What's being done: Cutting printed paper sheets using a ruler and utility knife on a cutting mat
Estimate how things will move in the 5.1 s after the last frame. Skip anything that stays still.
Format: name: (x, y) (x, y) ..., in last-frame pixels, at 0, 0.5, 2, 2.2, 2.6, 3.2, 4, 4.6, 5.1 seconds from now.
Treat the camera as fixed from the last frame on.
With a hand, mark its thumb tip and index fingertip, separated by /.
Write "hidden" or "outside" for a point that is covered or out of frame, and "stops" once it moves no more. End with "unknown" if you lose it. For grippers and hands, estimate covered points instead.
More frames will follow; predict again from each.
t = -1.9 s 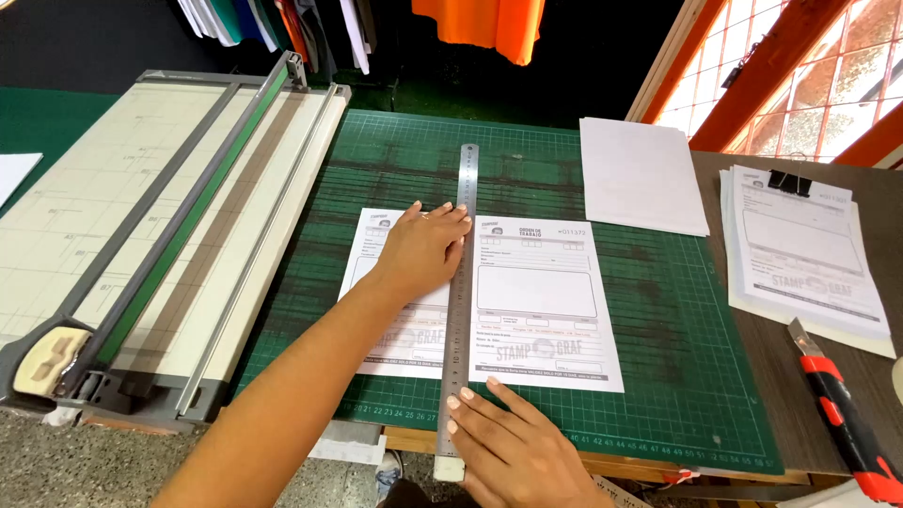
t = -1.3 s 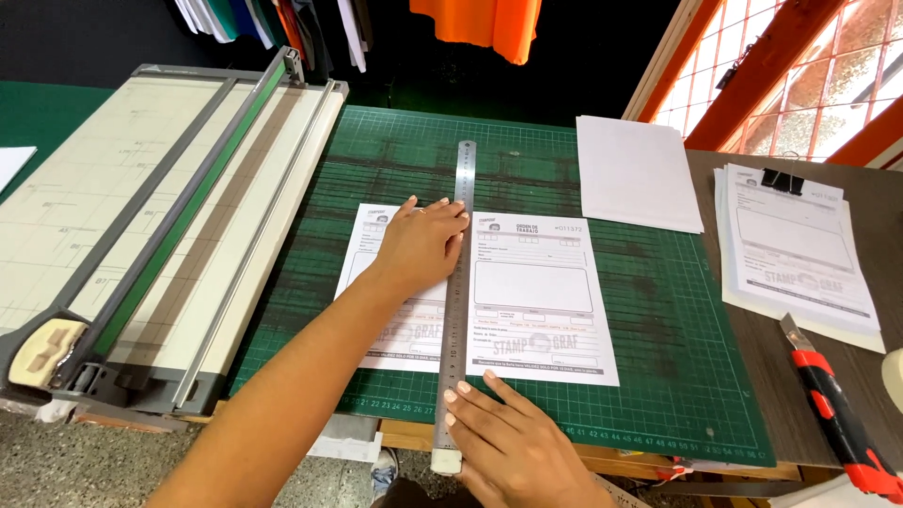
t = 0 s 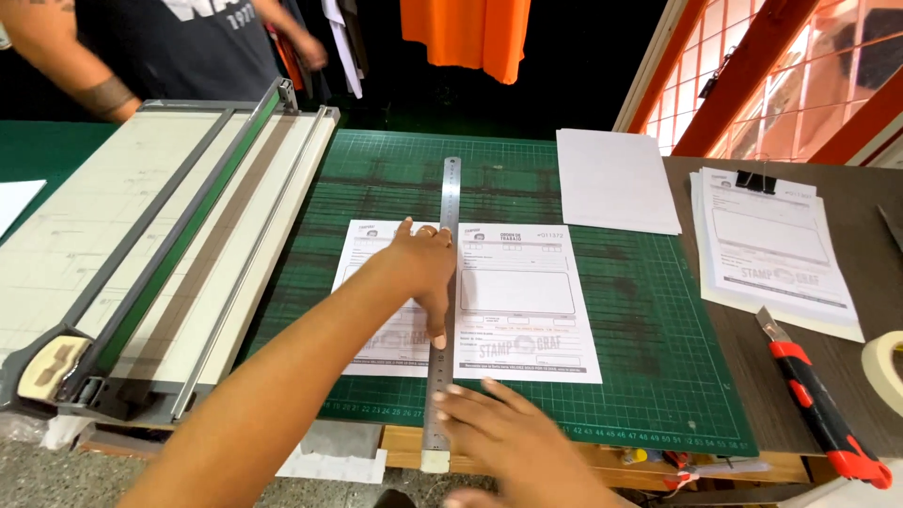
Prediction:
steel ruler: (443, 308) (439, 307) (408, 281) (412, 283) (425, 291) (429, 305) (285, 278) (283, 294) (283, 294)
red and black utility knife: (814, 398) (853, 368) (368, 262) (383, 314) (424, 439) (822, 436) (847, 433) stops
stack of printed half-sheet forms: (522, 299) (522, 299) (522, 299) (522, 299) (522, 299) (522, 299) (519, 298) (555, 344) (657, 364)
stack of printed half-sheet forms: (384, 303) (384, 303) (384, 303) (384, 303) (384, 303) (384, 303) (384, 303) (391, 326) (371, 342)
left hand: (440, 350)/(451, 255) (445, 350)/(456, 238) (455, 294)/(452, 250) (437, 352)/(461, 255) (441, 351)/(459, 250) (476, 407)/(491, 300) (257, 438)/(260, 395) (351, 421)/(367, 385) (296, 421)/(322, 404)
right hand: (443, 500)/(434, 420) (865, 401)/(847, 380) (436, 310)/(455, 276) (450, 381)/(466, 323) outside/(502, 446) (839, 476)/(880, 441) (530, 429)/(534, 357) (613, 460)/(586, 415) (766, 474)/(733, 428)

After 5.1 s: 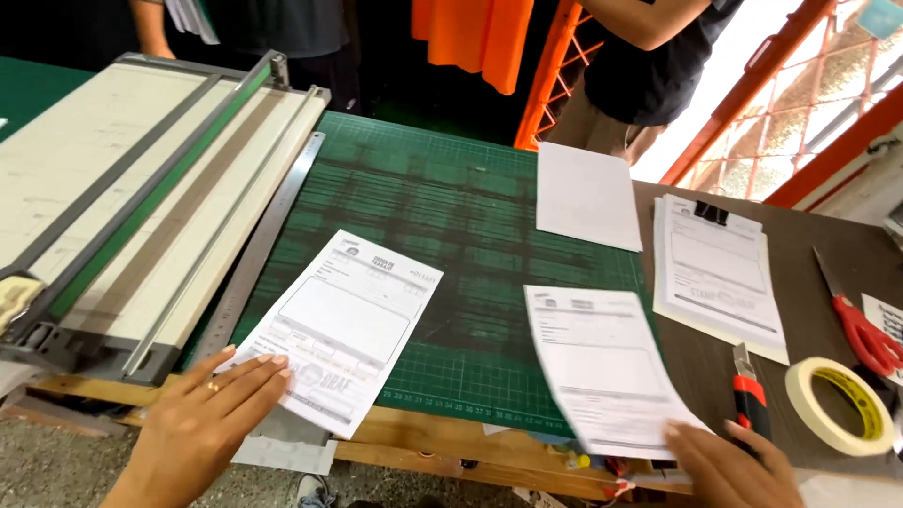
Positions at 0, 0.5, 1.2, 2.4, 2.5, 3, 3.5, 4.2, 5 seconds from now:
stack of printed half-sheet forms: (607, 367) (516, 327) (511, 332) (517, 342) (524, 347) (512, 345) (519, 336) (534, 341) (529, 358)
stack of printed half-sheet forms: (339, 325) (364, 294) (363, 297) (357, 300) stops
left hand: (255, 393)/(283, 379) (299, 391)/(336, 352) (309, 366)/(305, 390) (513, 461)/(492, 429) (495, 476)/(481, 456) (468, 452)/(496, 407) (497, 388)/(462, 413) (570, 445)/(553, 422) (327, 392)/(269, 402)
right hand: (690, 471)/(666, 430) (576, 417)/(545, 395) (553, 417)/(533, 411) (526, 465)/(537, 451) (524, 456)/(536, 416) (792, 425)/(807, 431) (783, 440)/(810, 423) (590, 447)/(568, 441) outside/(548, 419)

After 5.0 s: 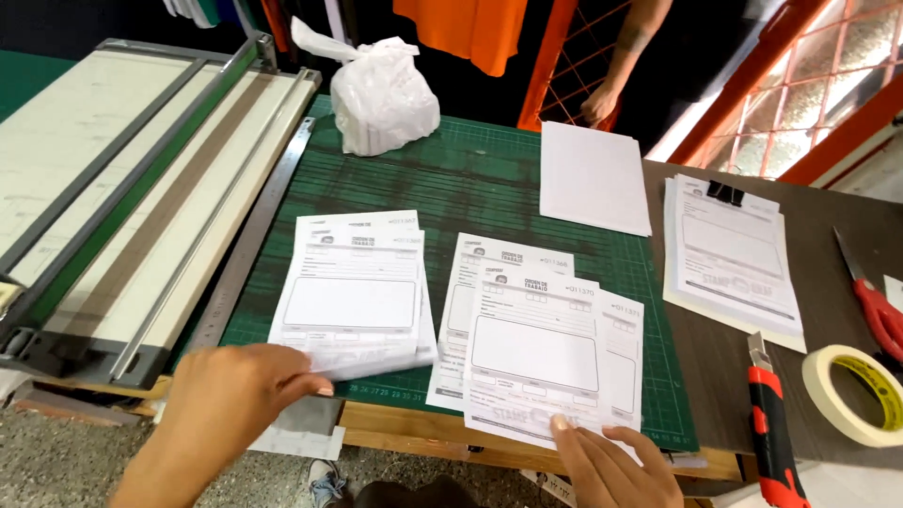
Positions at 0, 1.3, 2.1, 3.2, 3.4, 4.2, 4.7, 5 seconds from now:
stack of printed half-sheet forms: (536, 350) (613, 389) (519, 354) (494, 246) (491, 201) (479, 195) (486, 194) (616, 86)
stack of printed half-sheet forms: (353, 296) (355, 290) (376, 285) hidden hidden hidden hidden hidden
left hand: (328, 385)/(269, 396) (502, 368)/(504, 355) (372, 319)/(421, 253) (411, 229)/(349, 140) (413, 190)/(402, 151) (422, 219)/(414, 196) (404, 220)/(403, 174) (396, 209)/(402, 172)
right hand: outside/(556, 413) (627, 446)/(683, 418) (515, 457)/(515, 431) (576, 279)/(574, 269) (566, 228)/(587, 206) (521, 227)/(533, 205) (529, 229)/(535, 206) (649, 171)/(642, 131)

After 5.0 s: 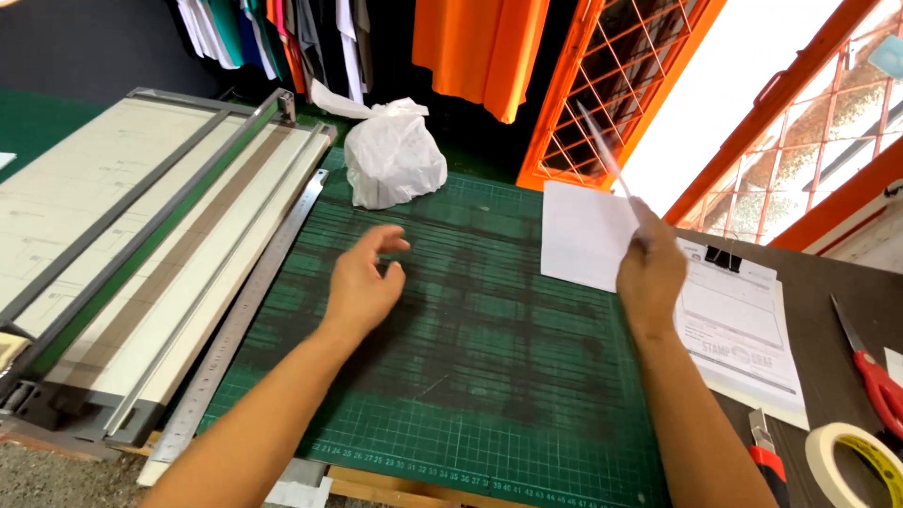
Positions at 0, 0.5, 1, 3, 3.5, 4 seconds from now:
stack of printed half-sheet forms: (610, 162) (590, 234) (602, 242) stops
knotted white plastic bag: (394, 155) (394, 155) (398, 160) outside outside outside
left hand: (394, 269)/(402, 233) (416, 288)/(428, 273) (391, 150)/(368, 128) outside outside outside
right hand: (642, 241)/(635, 204) (588, 273)/(585, 246) (514, 295)/(504, 282) unknown

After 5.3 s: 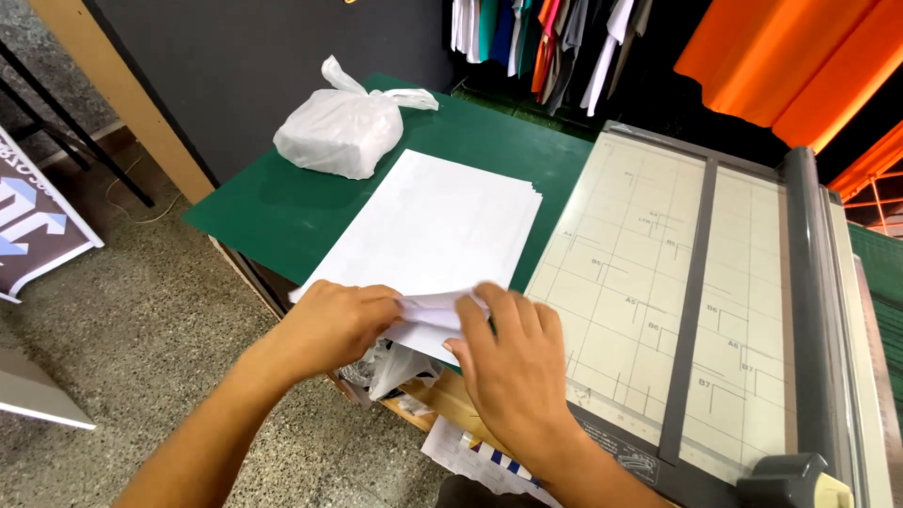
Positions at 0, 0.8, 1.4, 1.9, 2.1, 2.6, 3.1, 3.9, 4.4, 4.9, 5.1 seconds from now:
uncut double-form printed sheets: (423, 243) (735, 383) outside outside outside outside outside (855, 376) (769, 338) (789, 338) (782, 341)
left hand: (380, 317)/(391, 316) (530, 330)/(503, 259) outside outside outside outside outside (749, 319)/(756, 273) (680, 250)/(683, 257) (749, 381)/(750, 289) (719, 369)/(737, 292)
right hand: (452, 342)/(463, 306) outside outside outside outside outside outside outside (901, 355)/(876, 347) (900, 356)/(872, 350) (894, 360)/(869, 357)

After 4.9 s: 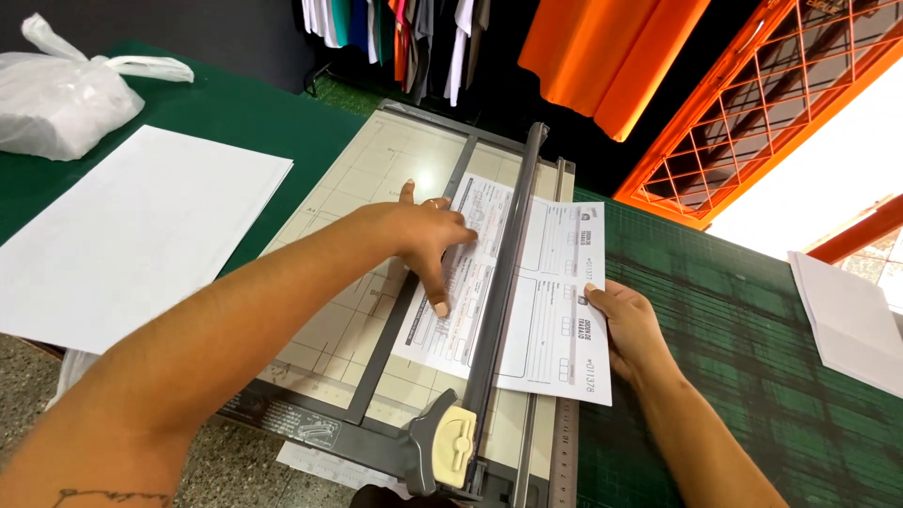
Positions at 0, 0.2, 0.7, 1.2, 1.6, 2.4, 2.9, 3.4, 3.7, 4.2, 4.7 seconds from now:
uncut double-form printed sheets: (511, 282) (510, 286) (502, 289) (540, 285) (692, 275) (888, 301) (843, 325) (583, 340) (509, 319) (521, 315) (514, 312)
left hand: (445, 322)/(471, 241) (433, 316)/(464, 245) (434, 320)/(466, 243) (515, 264)/(545, 180) (775, 202)/(810, 201) (790, 359)/(777, 334) (770, 340)/(749, 294) (403, 263)/(409, 194) (377, 269)/(401, 221) (415, 274)/(428, 250) (418, 258)/(426, 238)
right hand: (577, 286)/(568, 284) (578, 290)/(570, 291) (599, 292)/(619, 280) (609, 290)/(605, 277) outside (849, 407)/(871, 372) (863, 413)/(843, 386) (637, 392)/(617, 370) (575, 375)/(563, 359) (577, 366)/(577, 356) (568, 358)/(567, 350)

